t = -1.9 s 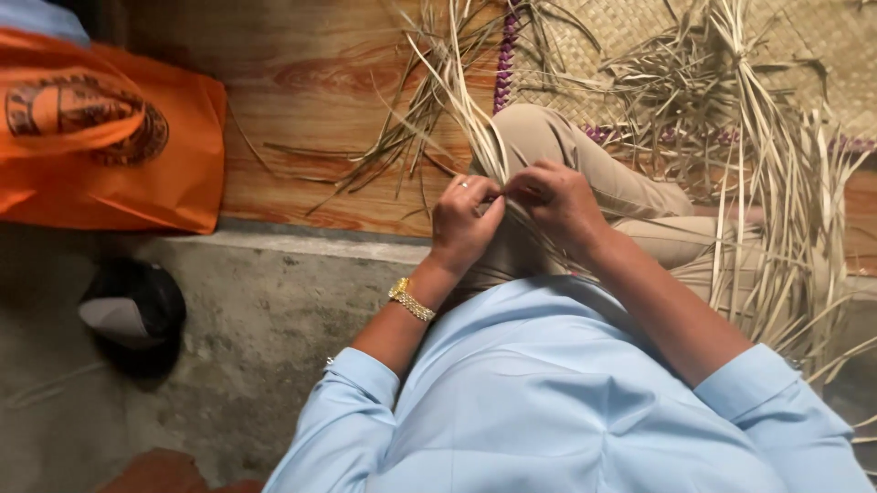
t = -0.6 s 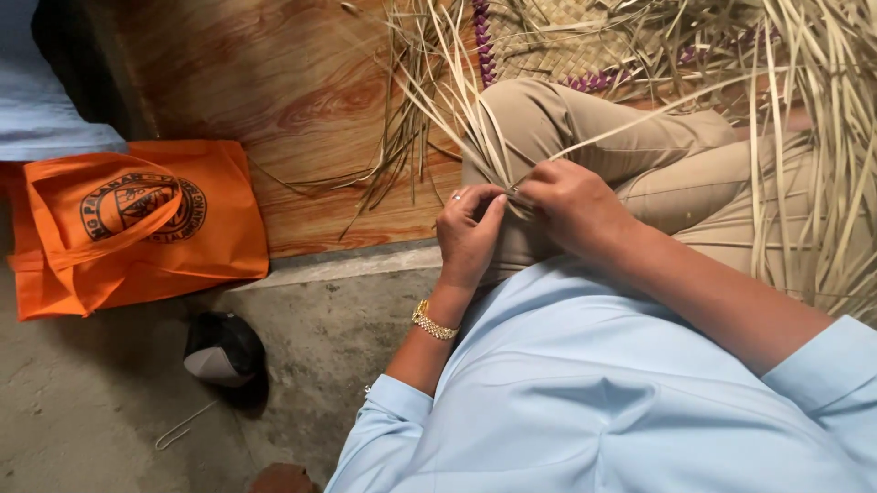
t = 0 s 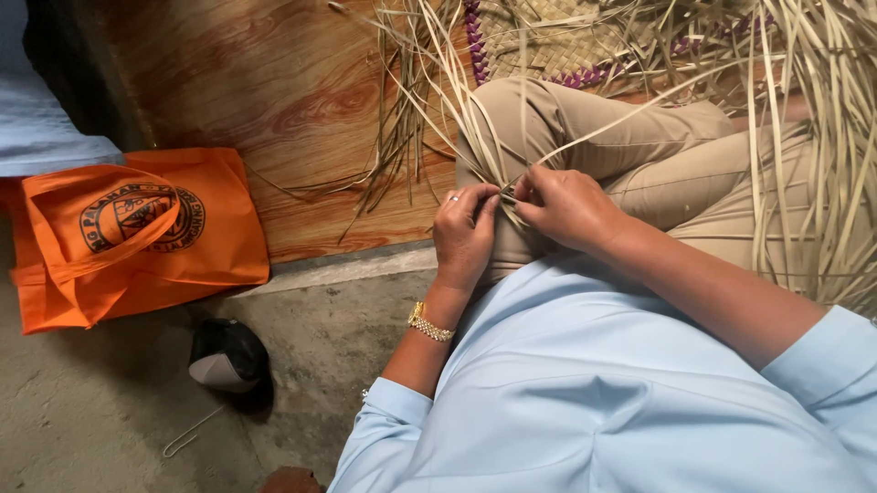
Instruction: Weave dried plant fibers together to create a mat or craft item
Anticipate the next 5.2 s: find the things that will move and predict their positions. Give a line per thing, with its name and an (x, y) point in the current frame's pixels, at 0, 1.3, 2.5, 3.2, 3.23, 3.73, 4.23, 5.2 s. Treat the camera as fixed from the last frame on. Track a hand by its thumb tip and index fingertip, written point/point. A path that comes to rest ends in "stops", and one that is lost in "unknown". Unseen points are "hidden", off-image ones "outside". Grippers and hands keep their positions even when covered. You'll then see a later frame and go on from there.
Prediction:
right hand: (514, 207)/(529, 201) (519, 215)/(529, 204) (511, 199)/(511, 179) (490, 201)/(492, 196) (490, 200)/(491, 198) (502, 191)/(510, 180) (515, 232)/(530, 226) (516, 163)/(528, 163)

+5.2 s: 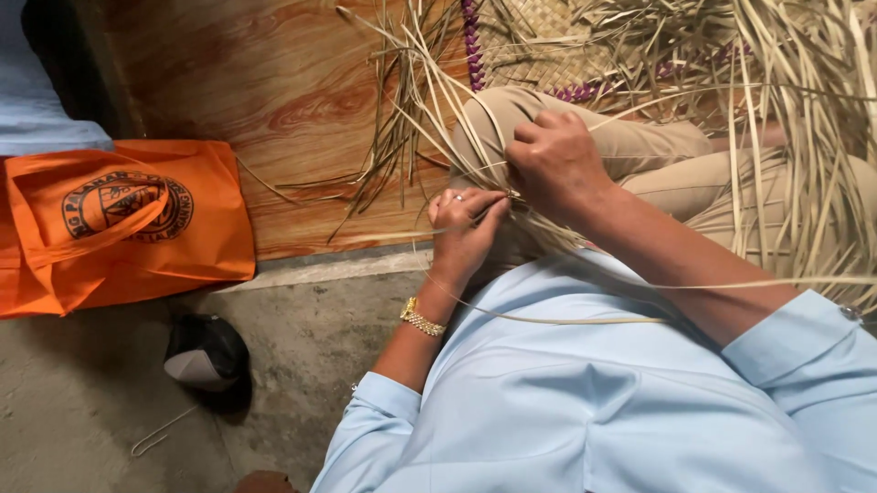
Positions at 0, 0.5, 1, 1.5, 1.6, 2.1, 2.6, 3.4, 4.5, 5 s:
bunch of dried fiber strips being woven: (510, 196) (508, 201) (507, 199) (511, 186) (511, 179) (516, 178) (555, 157) (500, 213) (483, 183) (485, 188)
left hand: (503, 205)/(506, 198) (498, 203)/(499, 200) (504, 202)/(502, 197) (509, 184)/(502, 180) (506, 178)/(500, 175) (520, 179)/(514, 173) (286, 142)/(315, 144) (386, 71)/(351, 53) (478, 184)/(470, 182) (481, 190)/(474, 194)

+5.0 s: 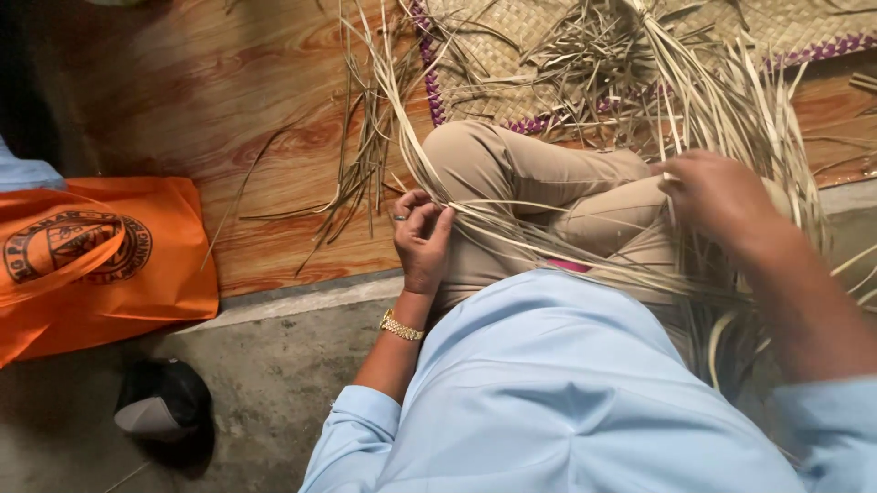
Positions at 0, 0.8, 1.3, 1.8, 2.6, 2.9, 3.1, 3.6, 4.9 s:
single dried fiber strip: (669, 171) (496, 236) (476, 248) (451, 239) (298, 169) (530, 231) (511, 219) (487, 221) (380, 192)
left hand: (448, 210)/(442, 214) (489, 204)/(549, 226) (427, 170)/(455, 156) (363, 134)/(367, 104) (265, 151)/(216, 145) (515, 259)/(534, 261) (493, 231)/(560, 212) (423, 151)/(420, 141) (254, 146)/(257, 133)
right hand: (666, 196)/(656, 171) (513, 262)/(501, 253) (529, 283)/(520, 278) (538, 299)/(533, 294) (631, 250)/(588, 228) (553, 206)/(530, 190) (517, 236)/(503, 233) (552, 265)/(549, 262) (666, 285)/(641, 282)

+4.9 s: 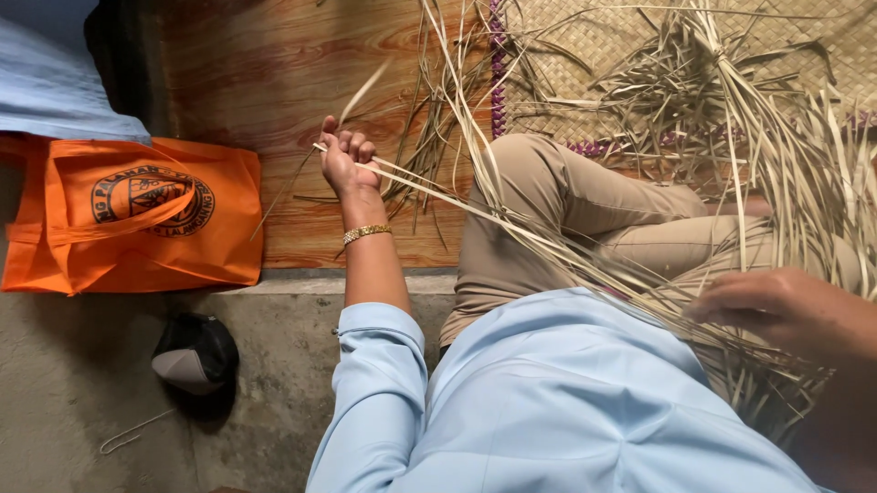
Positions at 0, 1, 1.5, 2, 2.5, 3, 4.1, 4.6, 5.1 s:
single dried fiber strip: (432, 190) (487, 174) (591, 241) (490, 203) (418, 216) (504, 214) (563, 177) (565, 172) hidden
left hand: (324, 129)/(329, 118) (601, 244)/(613, 234) (571, 248)/(569, 249) (348, 184)/(350, 184) (293, 224)/(286, 230) (264, 232)/(249, 222) (505, 209)/(503, 217) (503, 223)/(500, 221) (496, 229)/(501, 226)
right hand: (712, 323)/(685, 316) (654, 261)/(651, 262) (619, 258)/(604, 223) (639, 242)/(623, 222) (567, 214)/(566, 200) (550, 215)/(548, 202) (524, 226)/(520, 219) (516, 218)/(514, 210) (518, 222)/(517, 212)

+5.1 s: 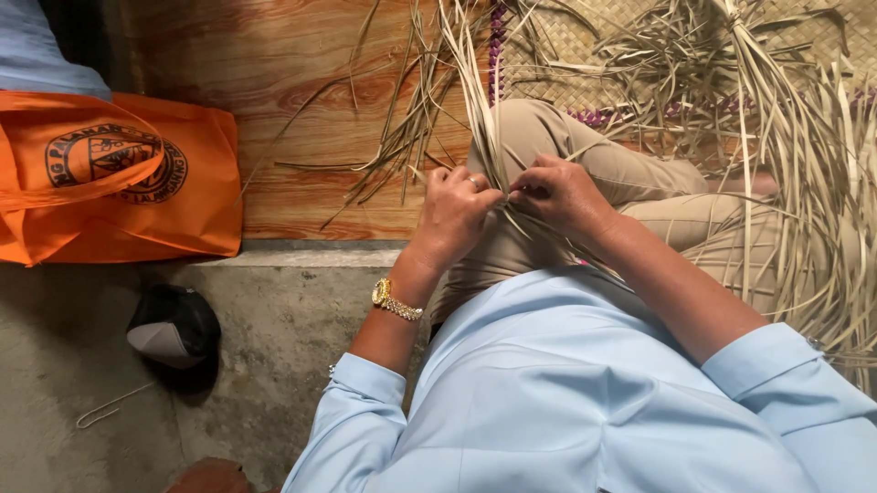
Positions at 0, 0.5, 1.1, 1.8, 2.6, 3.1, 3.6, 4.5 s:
left hand: (493, 206)/(498, 204) (506, 208)/(501, 199) (497, 204)/(496, 202) (497, 203)/(497, 198) (498, 194)/(498, 197) (503, 205)/(501, 200) (503, 199)/(496, 186) (500, 210)/(497, 204)
right hand: (515, 199)/(515, 188) (511, 198)/(514, 187) (511, 214)/(522, 207) (511, 215)/(523, 209) (527, 212)/(531, 204) (548, 215)/(555, 209) (595, 100)/(621, 29) (493, 190)/(503, 182)

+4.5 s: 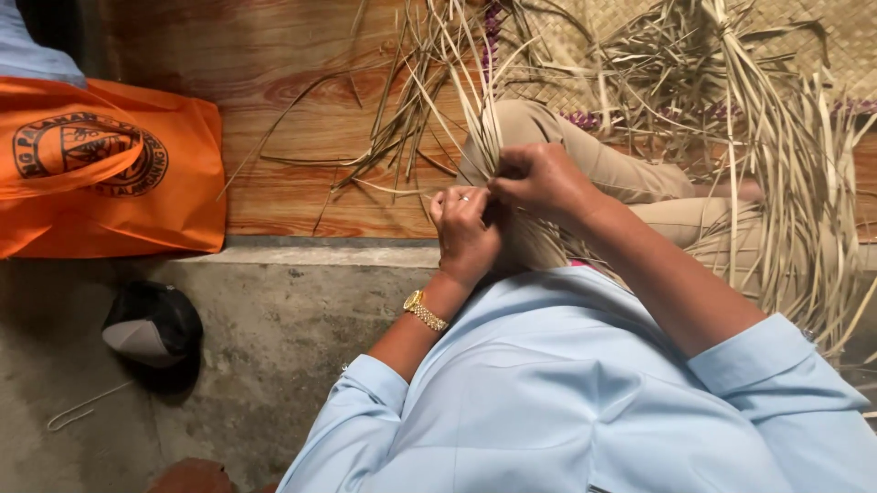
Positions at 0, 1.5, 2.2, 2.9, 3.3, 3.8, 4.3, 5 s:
bunch of dried fiber strips being woven: (496, 192) (509, 198) (509, 200) (511, 201) (508, 196) (513, 203) (511, 206) (513, 199)
left hand: (496, 211)/(493, 205) (499, 197)/(504, 193) (501, 198)/(505, 190) (506, 205)/(505, 198) stops
right hand: (490, 191)/(500, 182) (525, 208)/(531, 197) (539, 213)/(547, 209) (670, 32)/outside (519, 191)/(516, 189) (537, 221)/(540, 218) (535, 228)/(536, 219) (536, 191)/(524, 179)

